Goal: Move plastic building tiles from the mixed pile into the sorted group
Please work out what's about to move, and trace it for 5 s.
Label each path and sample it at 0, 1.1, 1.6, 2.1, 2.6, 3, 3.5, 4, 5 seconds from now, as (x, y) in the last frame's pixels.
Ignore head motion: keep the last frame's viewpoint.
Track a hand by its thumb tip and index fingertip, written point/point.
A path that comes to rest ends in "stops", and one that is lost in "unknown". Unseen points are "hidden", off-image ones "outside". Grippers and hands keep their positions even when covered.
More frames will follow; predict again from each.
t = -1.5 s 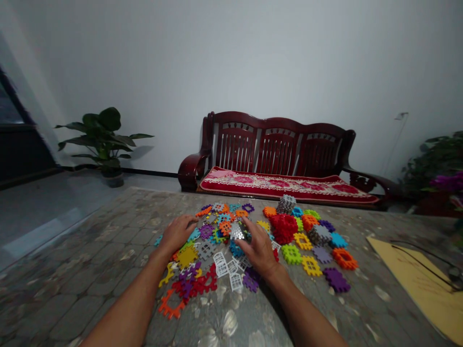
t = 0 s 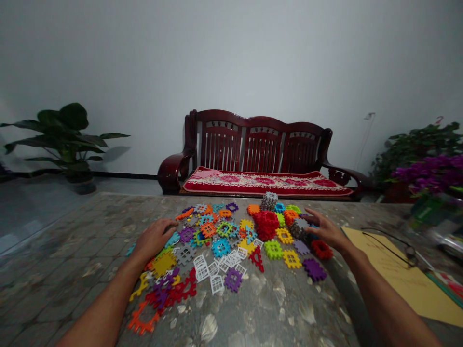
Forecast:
yellow gear tile: (247, 226) (247, 226) (243, 226) (240, 226) (236, 226) (238, 223) (235, 228) (229, 228) (231, 224)
left hand: (175, 228)/(178, 227) (170, 223)/(176, 221) (154, 216)/(158, 213) (156, 223)/(161, 219) (157, 223)/(162, 220) (156, 223)/(162, 220) (157, 224)/(163, 220) (158, 224)/(163, 220) (164, 220)/(168, 217)
right hand: (305, 227)/(303, 209) (214, 267)/(209, 257) (243, 232)/(239, 220) (240, 228)/(238, 226) (238, 232)/(234, 219) (241, 225)/(238, 214) (240, 223)/(237, 219) (236, 226)/(234, 221) (209, 256)/(201, 247)

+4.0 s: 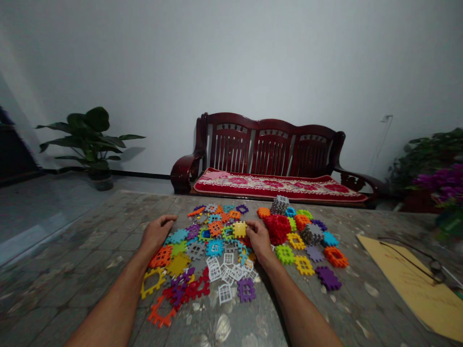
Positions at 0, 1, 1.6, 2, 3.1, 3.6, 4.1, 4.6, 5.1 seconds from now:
blue square tile: (215, 248) (215, 248) (217, 243) (229, 231) (236, 230) (239, 226) (241, 222) (239, 225) (238, 231)
right hand: (247, 228)/(245, 223) (221, 256)/(213, 247) (224, 245)/(216, 241) (239, 228)/(233, 223) (242, 235)/(238, 223) (243, 232)/(242, 230) (247, 225)/(246, 221) (249, 225)/(246, 219) (249, 229)/(243, 220)

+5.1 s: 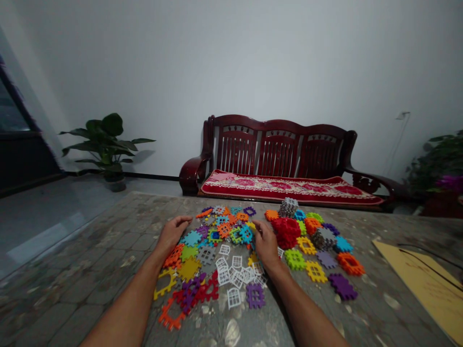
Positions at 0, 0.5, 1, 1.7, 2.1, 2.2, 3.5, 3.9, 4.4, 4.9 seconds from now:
blue square tile: (246, 233) (246, 235) (238, 239) (233, 252) (231, 256) (231, 256) (245, 239) (243, 239) (245, 229) (311, 201)
right hand: (257, 231)/(251, 222) (247, 244)/(246, 222) (242, 236)/(247, 222) (245, 259)/(226, 240) (240, 263)/(218, 247) (240, 263)/(218, 246) (250, 249)/(238, 229) (244, 251)/(240, 229) (249, 239)/(243, 219) (309, 210)/(308, 196)

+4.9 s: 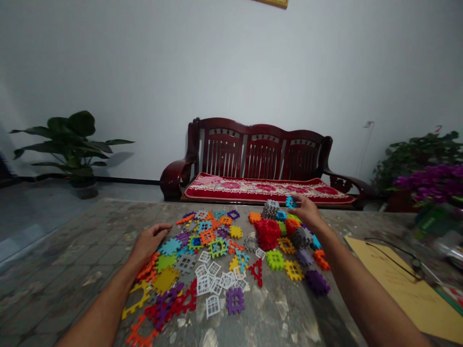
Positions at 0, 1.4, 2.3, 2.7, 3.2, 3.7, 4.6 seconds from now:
blue square tile: (291, 202) (280, 213) stops
light blue gear tile: (171, 247) (171, 247) (171, 247) (171, 247) (171, 247) (171, 247) (187, 240)
left hand: (167, 231)/(171, 228) (168, 231)/(171, 230) (160, 220)/(163, 219) (170, 235)/(175, 229) (178, 249)/(182, 240) (168, 237)/(175, 235) (171, 235)/(177, 229)
right hand: (288, 211)/(287, 197) (282, 218)/(276, 211) (211, 239)/(205, 233) (218, 232)/(212, 229) (215, 250)/(206, 245) (196, 259)/(184, 258) (195, 243)/(186, 235)

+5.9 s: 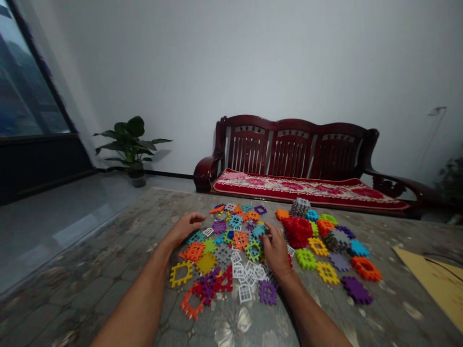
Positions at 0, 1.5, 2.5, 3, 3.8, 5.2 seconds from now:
gray square tile: (224, 254) (224, 254) (224, 254) (225, 254) (224, 252) (284, 203)
left hand: (206, 225)/(205, 220) (202, 233)/(205, 229) (202, 229)/(204, 226) stops
right hand: (266, 236)/(263, 223) (223, 265)/(223, 257) (229, 263)/(229, 246) (228, 261)/(229, 248) (228, 264)/(222, 247) (285, 210)/(293, 190)

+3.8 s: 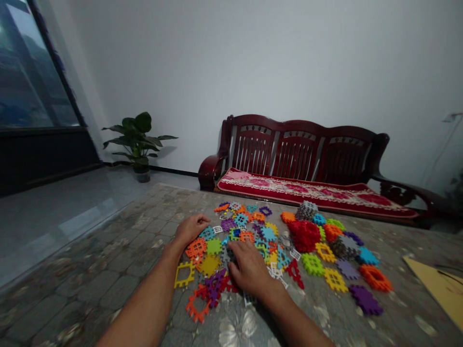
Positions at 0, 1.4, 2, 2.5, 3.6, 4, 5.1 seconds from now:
gray square tile: (229, 253) (292, 205) (312, 202) stops
right hand: (233, 265)/(227, 247) (293, 213)/(301, 192) (313, 206)/(320, 189) (310, 208)/(313, 191) (234, 284)/(230, 260) (196, 304)/(197, 279) (255, 242)/(252, 237)

